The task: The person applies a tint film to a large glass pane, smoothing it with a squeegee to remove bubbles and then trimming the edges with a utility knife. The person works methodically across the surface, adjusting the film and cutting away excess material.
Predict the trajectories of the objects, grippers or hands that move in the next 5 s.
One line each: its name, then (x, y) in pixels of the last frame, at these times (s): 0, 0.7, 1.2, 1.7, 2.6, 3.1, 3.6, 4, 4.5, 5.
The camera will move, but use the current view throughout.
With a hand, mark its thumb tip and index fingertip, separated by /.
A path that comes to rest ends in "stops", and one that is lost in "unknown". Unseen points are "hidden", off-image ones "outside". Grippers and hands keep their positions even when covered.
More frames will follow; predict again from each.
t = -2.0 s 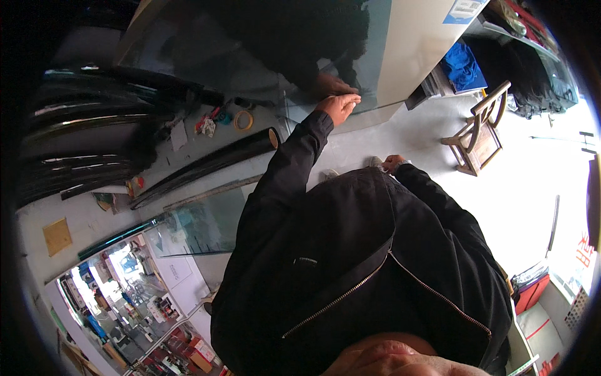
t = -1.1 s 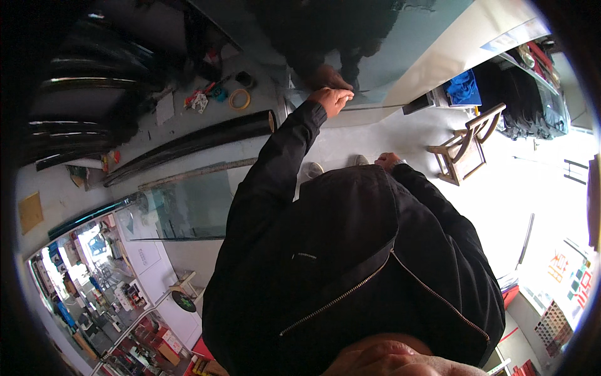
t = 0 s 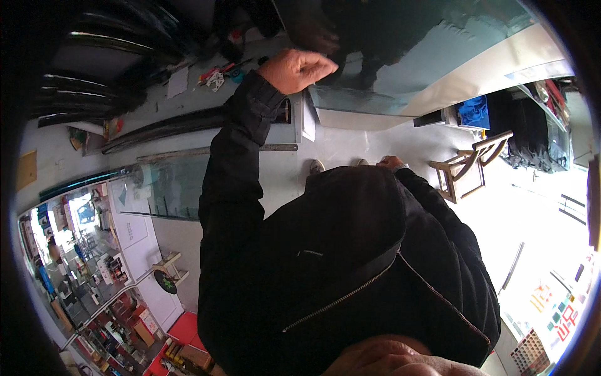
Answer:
clear plastic film liner: hidden hidden hidden hidden (336, 174) (339, 186) (341, 194) (360, 187) (358, 175) (350, 179)
left hand: (327, 73)/(330, 70) (352, 101)/(359, 99) (355, 77)/(362, 77) (369, 93)/(375, 91) (387, 107)/(395, 104) (390, 107)/(396, 103) (396, 106)/(398, 102) (369, 100)/(371, 98) (379, 99)/(382, 97) (373, 105)/(374, 103)
right hand: (375, 165)/(379, 164) (376, 167)/(379, 168) (374, 168)/(378, 169) (374, 169)/(377, 170) (374, 173)/(376, 176) (370, 175)/(370, 176) (364, 178)/(364, 180) (369, 178)/(368, 181) (366, 182)/(367, 185) (363, 179)/(363, 182)

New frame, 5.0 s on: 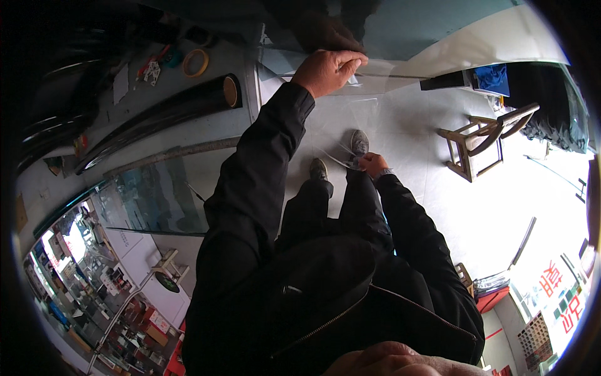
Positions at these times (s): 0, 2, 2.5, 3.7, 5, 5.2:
clear plastic film liner: (342, 160) (354, 169) (367, 170) (362, 169) (371, 174) (370, 175)
left hand: (362, 62)/(364, 59) (304, 64)/(307, 61) (222, 7)/(198, 8) (263, 60)/(257, 56) (379, 63)/(390, 60) (374, 75)/(375, 74)
right hand: (359, 160)/(359, 162) (378, 183)/(380, 185) (388, 187)/(389, 188) (398, 186)/(398, 189) (386, 187)/(386, 189) (385, 197)/(385, 194)

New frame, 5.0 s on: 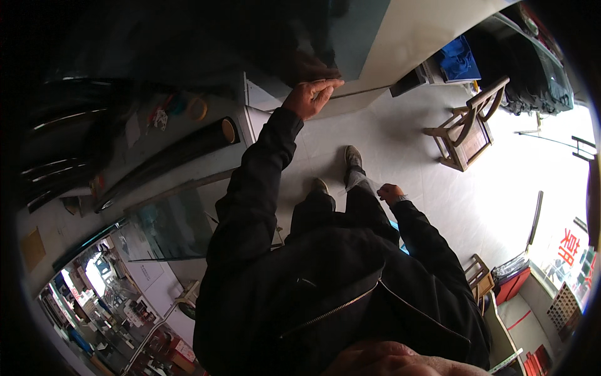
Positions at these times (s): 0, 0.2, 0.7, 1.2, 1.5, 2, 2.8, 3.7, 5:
clear plastic film liner: (362, 182) (362, 184) (364, 184) (364, 184) (362, 181) (364, 182) (294, 208) (208, 287) (150, 235)
left hand: (332, 88)/(342, 83) (334, 97)/(337, 96) (374, 80)/(381, 78) (366, 99)/(374, 90) (357, 76)/(364, 72) (344, 127)/(343, 124) (255, 175)/(260, 166) (177, 305)/(174, 296) (130, 255)/(133, 237)
right hand: (377, 191)/(379, 194) (379, 200)/(378, 198) (377, 195)/(378, 197) (382, 204)/(381, 205) (382, 194)/(382, 196) (387, 193)/(388, 192) (229, 109)/(215, 69) (310, 98)/(292, 81) (366, 217)/(373, 215)

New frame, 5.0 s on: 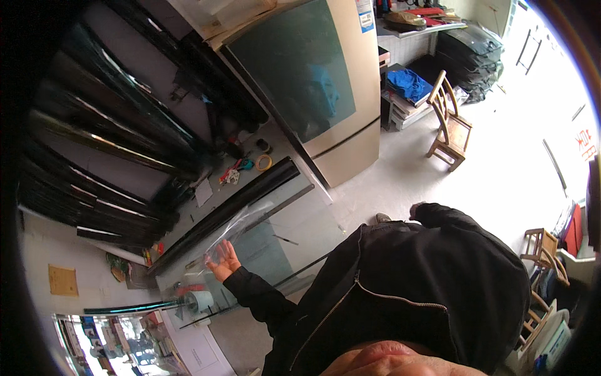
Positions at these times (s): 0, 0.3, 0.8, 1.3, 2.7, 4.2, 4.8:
clear plastic film liner: (233, 230) (234, 217) (213, 205) (187, 185) (220, 190) stops
slim utility knife: (285, 240) (285, 240) (285, 240) (285, 240) (284, 236) (272, 22) (254, 25)
left hand: (204, 258)/(207, 252) (209, 258)/(210, 249) (186, 242)/(184, 237) (168, 203)/(164, 205) (295, 272)/(298, 267) (275, 61)/(262, 44) (263, 55)/(254, 41)
right hand: (410, 221)/(414, 217) (405, 216)/(409, 213) (400, 191)/(402, 189) (386, 197)/(387, 194) (292, 242)/(295, 230) (289, 33)/(279, 24) (284, 35)/(270, 26)

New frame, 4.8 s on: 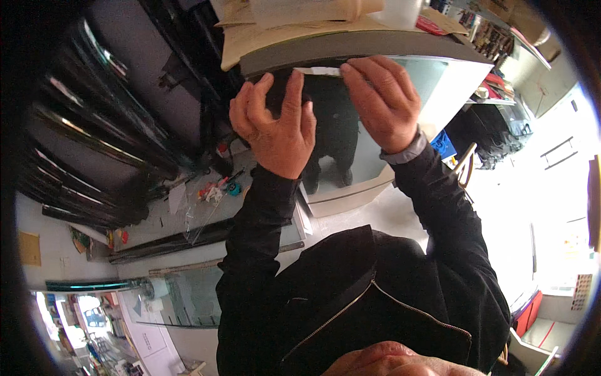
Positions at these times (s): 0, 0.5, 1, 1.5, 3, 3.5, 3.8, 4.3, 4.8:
slim utility knife: (327, 71) (311, 72) (303, 74) (317, 70) (401, 63) (429, 64) (443, 65) (462, 68) (475, 70)
left hand: (305, 105)/(301, 78) (298, 103)/(299, 78) (298, 105)/(291, 77) (302, 105)/(293, 76) (344, 99)/(352, 73) (370, 71)/(367, 58) (385, 68)/(386, 55) (399, 65)/(407, 55) (415, 64)/(421, 55)
right hand: (358, 92)/(346, 68) (353, 85)/(340, 68) (354, 84)/(337, 67) (359, 83)/(345, 65) (405, 82)/(402, 64) (423, 81)/(423, 64) (431, 81)/(432, 66) (444, 80)/(448, 67) (455, 79)/(460, 67)

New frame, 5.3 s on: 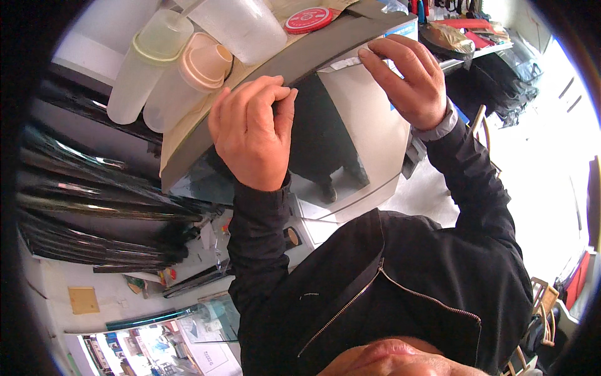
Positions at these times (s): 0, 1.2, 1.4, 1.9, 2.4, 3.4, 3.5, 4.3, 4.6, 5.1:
slim utility knife: (347, 63) (334, 140) (322, 146) (321, 155) (252, 137) (212, 153) (211, 153) (232, 135) (244, 125) (264, 125)
left hand: (290, 91)/(281, 88) (126, 202)/(125, 193) (134, 200)/(132, 191) (129, 238)/(133, 224) (214, 156)/(188, 153) (222, 180)/(204, 174) (222, 180)/(204, 173) (223, 176)/(205, 168) (218, 165)/(202, 164) (217, 148)/(203, 150)
right hand: (378, 67)/(365, 52) (351, 139)/(342, 133) (342, 145)/(330, 140) (337, 154)/(325, 149) (285, 135)/(260, 137) (248, 148)/(217, 152) (247, 148)/(217, 152) (262, 129)/(234, 133) (277, 118)/(248, 121) (293, 121)/(272, 121)

